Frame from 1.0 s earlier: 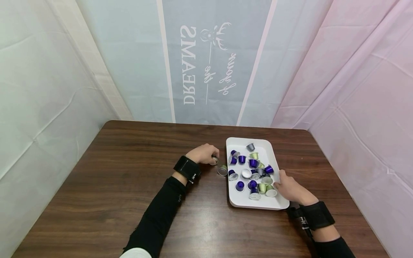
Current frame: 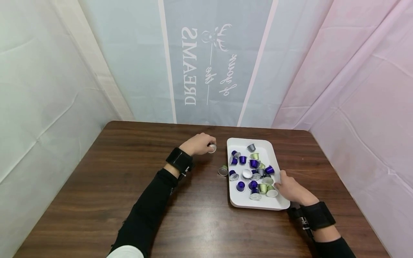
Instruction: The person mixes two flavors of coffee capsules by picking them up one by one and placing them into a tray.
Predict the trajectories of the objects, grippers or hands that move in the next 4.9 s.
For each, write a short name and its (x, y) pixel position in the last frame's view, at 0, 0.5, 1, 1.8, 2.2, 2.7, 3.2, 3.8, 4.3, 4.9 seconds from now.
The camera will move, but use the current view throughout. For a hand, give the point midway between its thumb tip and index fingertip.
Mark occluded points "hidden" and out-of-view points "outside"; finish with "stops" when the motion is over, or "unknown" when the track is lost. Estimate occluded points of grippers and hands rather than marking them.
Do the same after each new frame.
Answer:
silver-gray coffee capsule: (212, 148) (219, 145) (230, 143) (241, 144) (245, 147) (249, 148) (249, 149) (245, 150) stops
left hand: (218, 149) (225, 147) (235, 145) (247, 147) (252, 149) (256, 149) (256, 150) (255, 150) (249, 149) (228, 155)

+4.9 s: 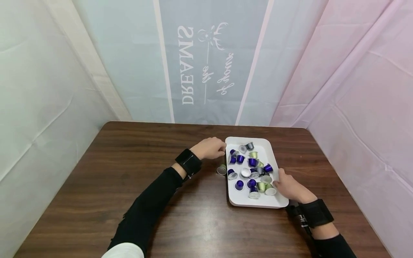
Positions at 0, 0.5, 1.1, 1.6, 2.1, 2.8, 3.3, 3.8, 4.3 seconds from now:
green coffee capsule: (221, 170) (221, 170) (221, 170) (221, 170) (220, 170) (217, 171) (215, 167) (213, 161) (216, 151)
left hand: (226, 154) (223, 160) (223, 164) (227, 171) (226, 175) (222, 174) (220, 169) (218, 163) (221, 152)

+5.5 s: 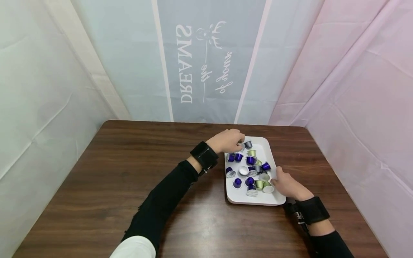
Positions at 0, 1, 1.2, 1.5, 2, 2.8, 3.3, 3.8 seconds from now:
green coffee capsule: (241, 145) (249, 154) (249, 155) (249, 156) (250, 156) (250, 159) (245, 162) (245, 162)
left hand: (246, 146) (254, 156) (255, 157) (255, 157) (255, 158) (255, 160) (253, 160) (241, 156)

